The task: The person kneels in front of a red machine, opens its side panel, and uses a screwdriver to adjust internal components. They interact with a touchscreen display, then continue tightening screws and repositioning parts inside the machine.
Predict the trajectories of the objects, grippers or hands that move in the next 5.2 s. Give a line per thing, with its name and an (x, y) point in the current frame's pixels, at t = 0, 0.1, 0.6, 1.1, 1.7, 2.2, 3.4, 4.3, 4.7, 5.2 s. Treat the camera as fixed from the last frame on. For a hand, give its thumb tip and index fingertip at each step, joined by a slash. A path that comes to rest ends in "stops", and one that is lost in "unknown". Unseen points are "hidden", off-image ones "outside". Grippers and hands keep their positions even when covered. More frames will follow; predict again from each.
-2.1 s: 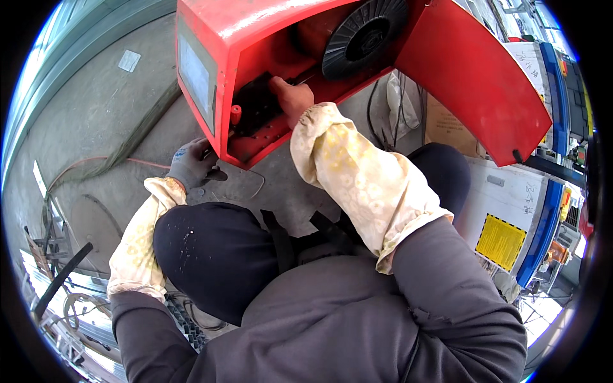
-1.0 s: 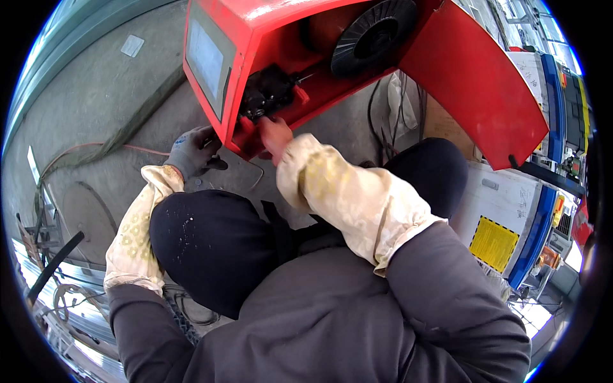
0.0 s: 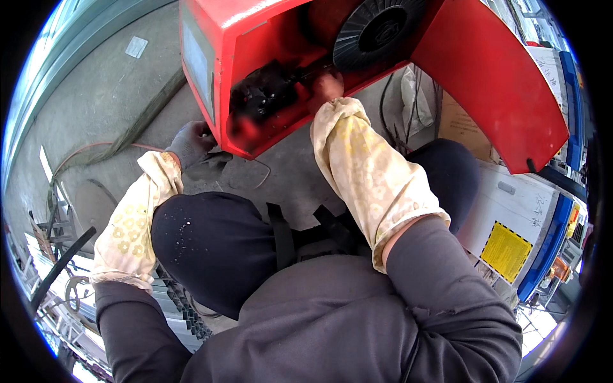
gray work gloves: (208, 166) (209, 165) (211, 164) (212, 161) (208, 160) (213, 159) (416, 155) (509, 123) (508, 111) (511, 306)
left hand: (216, 138)/(216, 131) (217, 138)/(219, 130) (223, 138)/(225, 128) (219, 137)/(222, 135) (222, 144)/(223, 134) (223, 134)/(227, 136) (431, 108)/(431, 104) (494, 189)/(498, 170) (405, 158)/(405, 110) (434, 251)/(474, 227)
right hand: (313, 71)/(312, 66) (305, 80)/(311, 69) (325, 69)/(321, 63) (332, 66)/(326, 56) (308, 94)/(306, 98) (244, 131)/(234, 118) (428, 211)/(449, 134) (522, 83)/(507, 68) (510, 119)/(498, 76) (501, 312)/(514, 309)

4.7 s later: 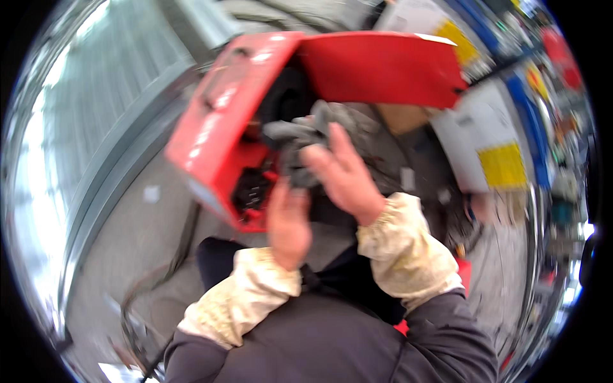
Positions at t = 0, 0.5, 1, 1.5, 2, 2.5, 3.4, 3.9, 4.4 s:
long-nose pliers: (359, 164) (359, 164) (359, 164) (359, 164) (355, 165) (343, 162) (307, 155) (296, 166) (290, 167)
gray work gloves: (311, 142) (498, 214) (451, 290) hidden hidden hidden hidden hidden hidden
left hand: (296, 198)/(286, 175) (319, 231)/(341, 205) (262, 194)/(271, 180) (264, 224)/(276, 168) (203, 284)/(190, 247) (274, 233)/(273, 230) (261, 214)/(244, 209) (262, 216)/(247, 205) (267, 227)/(258, 220)
right hand: (300, 155)/(302, 125) (490, 225)/(506, 212) (464, 273)/(470, 279) (365, 180)/(368, 157) (367, 169)/(369, 157) (362, 162)/(364, 152) (326, 157)/(323, 154) (313, 170)/(315, 168) (300, 174)/(305, 174)

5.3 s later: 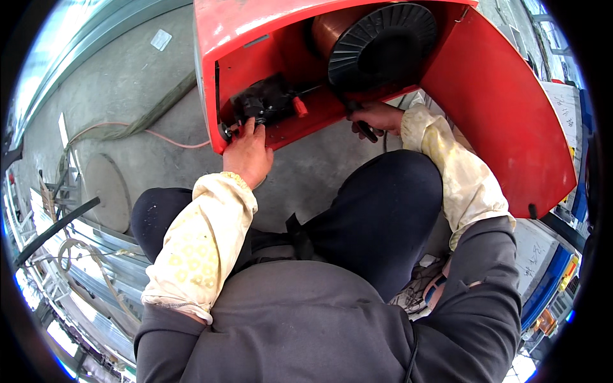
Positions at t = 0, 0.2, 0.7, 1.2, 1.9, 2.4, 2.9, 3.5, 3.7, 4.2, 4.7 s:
long-nose pliers: (354, 111) (353, 113) (363, 123) (283, 165) (250, 150) (246, 151) (243, 152) (245, 153) (239, 148) (249, 154) (248, 153)
left hand: (264, 149)/(258, 127) (266, 150)/(259, 130) (260, 174)/(256, 167) (220, 142)/(216, 132) (224, 136)/(224, 128) stops
right hand: (350, 118)/(354, 127) (349, 121)/(354, 129) (373, 138)/(378, 139) (291, 183)/(297, 175) (251, 164)/(265, 160) (250, 169)/(259, 157) (248, 172)/(257, 161) (250, 171)/(258, 157) (243, 169)/(249, 159) (254, 173)/(258, 162) (253, 172)/(254, 167)

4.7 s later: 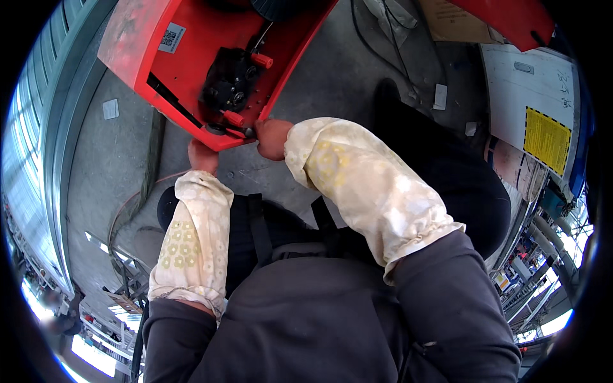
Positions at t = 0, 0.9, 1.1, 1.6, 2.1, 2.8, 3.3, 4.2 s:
long-nose pliers: (248, 132) (231, 133) (283, 134) (310, 139) (285, 143) (257, 132) (254, 132) (248, 133)
right hand: (264, 144)/(262, 139) (262, 147)/(265, 143) (291, 141)/(290, 138) (309, 146)/(310, 142) (306, 155)/(285, 139) (282, 146)/(263, 119) (278, 145)/(259, 120) (262, 148)/(255, 134)

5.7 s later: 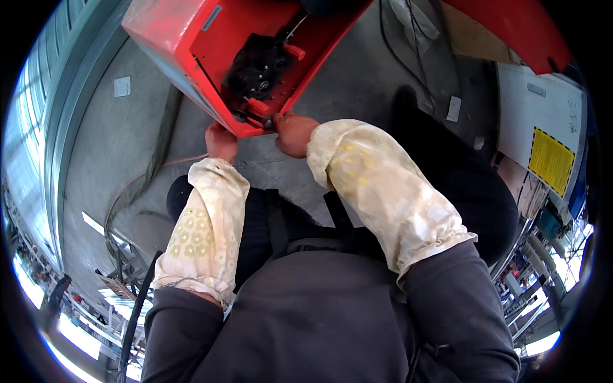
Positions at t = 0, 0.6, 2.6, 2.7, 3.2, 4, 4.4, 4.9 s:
long-nose pliers: (269, 124) (256, 123) (326, 135) (325, 134) (323, 131) stops
right hand: (284, 138)/(276, 124) (279, 135)/(274, 125) (331, 141)/(326, 138) (329, 140)/(326, 137) (323, 135)/(325, 131) stops

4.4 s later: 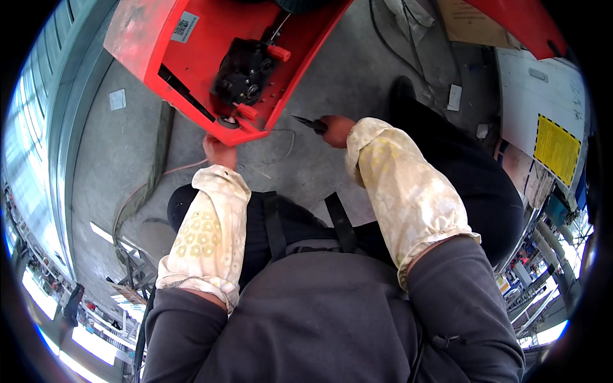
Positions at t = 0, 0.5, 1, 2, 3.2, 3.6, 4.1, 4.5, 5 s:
long-nose pliers: (318, 125) (316, 127) (313, 125) (281, 132) (262, 129) (240, 124) (257, 126) (250, 127) hidden
right hand: (319, 132)/(319, 127) (319, 133)/(319, 129) (319, 132)/(316, 128) (302, 146)/(292, 130) (274, 145)/(259, 116) (254, 144)/(259, 141) (273, 140)/(273, 135) (267, 143)/(264, 138) (257, 143)/(259, 140)

